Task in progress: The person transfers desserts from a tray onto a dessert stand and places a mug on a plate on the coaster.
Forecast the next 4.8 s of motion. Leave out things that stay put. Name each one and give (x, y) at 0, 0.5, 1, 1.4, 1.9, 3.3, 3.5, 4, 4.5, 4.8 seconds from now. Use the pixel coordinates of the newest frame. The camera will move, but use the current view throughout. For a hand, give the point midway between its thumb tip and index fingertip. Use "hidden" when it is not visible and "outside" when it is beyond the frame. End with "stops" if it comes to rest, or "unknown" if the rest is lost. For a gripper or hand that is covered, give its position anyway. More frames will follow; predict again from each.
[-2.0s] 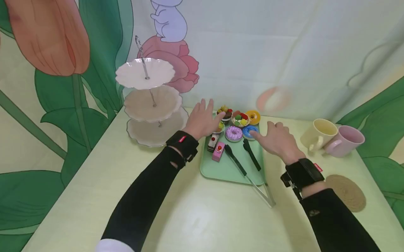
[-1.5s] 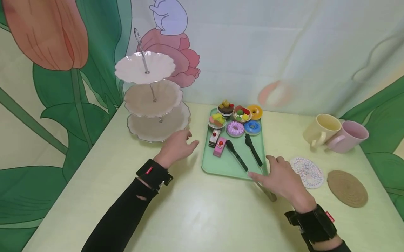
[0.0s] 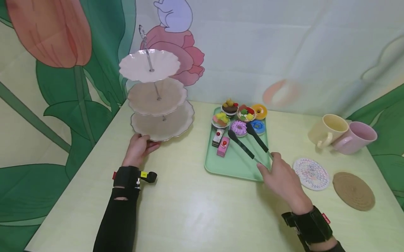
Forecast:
black-tipped metal tongs: (260, 154) (243, 141) (240, 140) (240, 138) (215, 126) (200, 128) (209, 131) (261, 127) (267, 132) (264, 134)
cupcake with yellow-green and orange fruit: (221, 120) (221, 120) (221, 121) (222, 117) (197, 109) (179, 115) stops
right hand: (263, 156) (245, 140) (240, 143) (240, 139) (217, 131) (203, 131) (212, 136) (261, 130) (269, 135) (265, 137)

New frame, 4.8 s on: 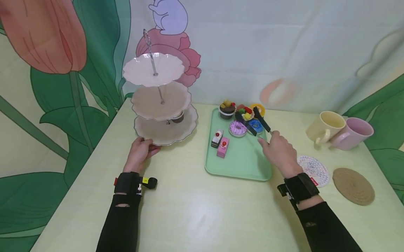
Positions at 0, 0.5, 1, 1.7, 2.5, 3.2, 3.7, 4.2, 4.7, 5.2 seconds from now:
black-tipped metal tongs: (263, 133) (262, 131) (258, 124) (217, 135) (183, 137) (185, 139) (209, 139) (243, 125) (245, 128) (245, 129)
tart with red, green and yellow fruit: (245, 113) (245, 113) (239, 104) (194, 118) (160, 124) stops
right hand: (264, 137) (263, 134) (259, 128) (220, 138) (187, 141) (189, 141) (213, 141) (245, 127) (247, 130) (247, 131)

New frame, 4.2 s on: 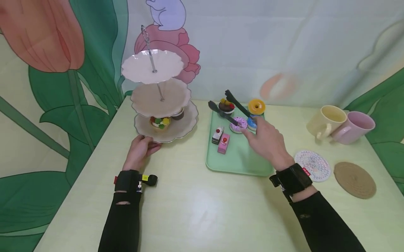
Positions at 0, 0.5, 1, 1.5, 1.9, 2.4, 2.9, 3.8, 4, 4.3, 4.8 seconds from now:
black-tipped metal tongs: (244, 121) (246, 125) (246, 125) (244, 122) (229, 122) (210, 132) (203, 132) (207, 136) (220, 134) (246, 133) (261, 142)
chocolate cupcake with fruit topping: (226, 107) (226, 107) (227, 107) (225, 102) (206, 103) (185, 119) (179, 121) (175, 121) stops
right hand: (245, 123) (248, 126) (247, 128) (245, 125) (232, 125) (215, 140) (207, 137) (211, 140) (223, 139) (248, 136) (264, 145)

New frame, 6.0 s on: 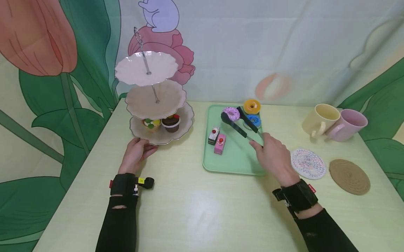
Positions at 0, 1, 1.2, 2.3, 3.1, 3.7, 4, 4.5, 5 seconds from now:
black-tipped metal tongs: (251, 134) (208, 108) (204, 107) (190, 104) (250, 115) (272, 137) (271, 140) (270, 139) (266, 134)
purple sprinkled donut: (231, 114) (182, 92) (179, 92) (168, 91) stops
blue donut: (253, 121) (253, 121) (253, 121) (253, 121) (253, 121) (253, 121) (253, 121) (251, 121) (245, 114)
right hand: (253, 138) (213, 112) (208, 112) (193, 109) (252, 120) (273, 140) (273, 143) (271, 142) (267, 138)

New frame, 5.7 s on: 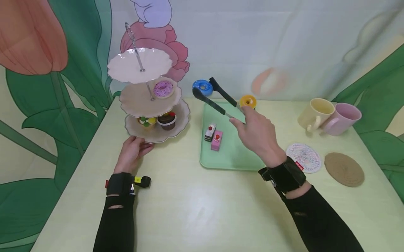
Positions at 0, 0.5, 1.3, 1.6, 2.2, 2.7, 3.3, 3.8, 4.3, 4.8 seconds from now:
black-tipped metal tongs: (230, 109) (192, 109) (169, 112) (167, 113) (178, 113) (230, 107) (262, 117) (263, 120) (267, 118) (261, 116)
blue donut: (203, 87) (159, 96) (140, 102) stops
right hand: (235, 115) (198, 116) (173, 118) (170, 119) (187, 117) (231, 112) (263, 121) (263, 126) (267, 124) (262, 122)

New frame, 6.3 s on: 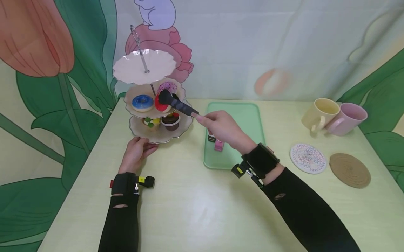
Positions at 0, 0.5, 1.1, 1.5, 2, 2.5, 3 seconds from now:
black-tipped metal tongs: (193, 113) (197, 111) (193, 112) (197, 111) (223, 111) (244, 128) (256, 146)
right hand: (198, 121) (201, 122) (196, 122) (200, 117) (225, 119) (247, 132) (258, 147)

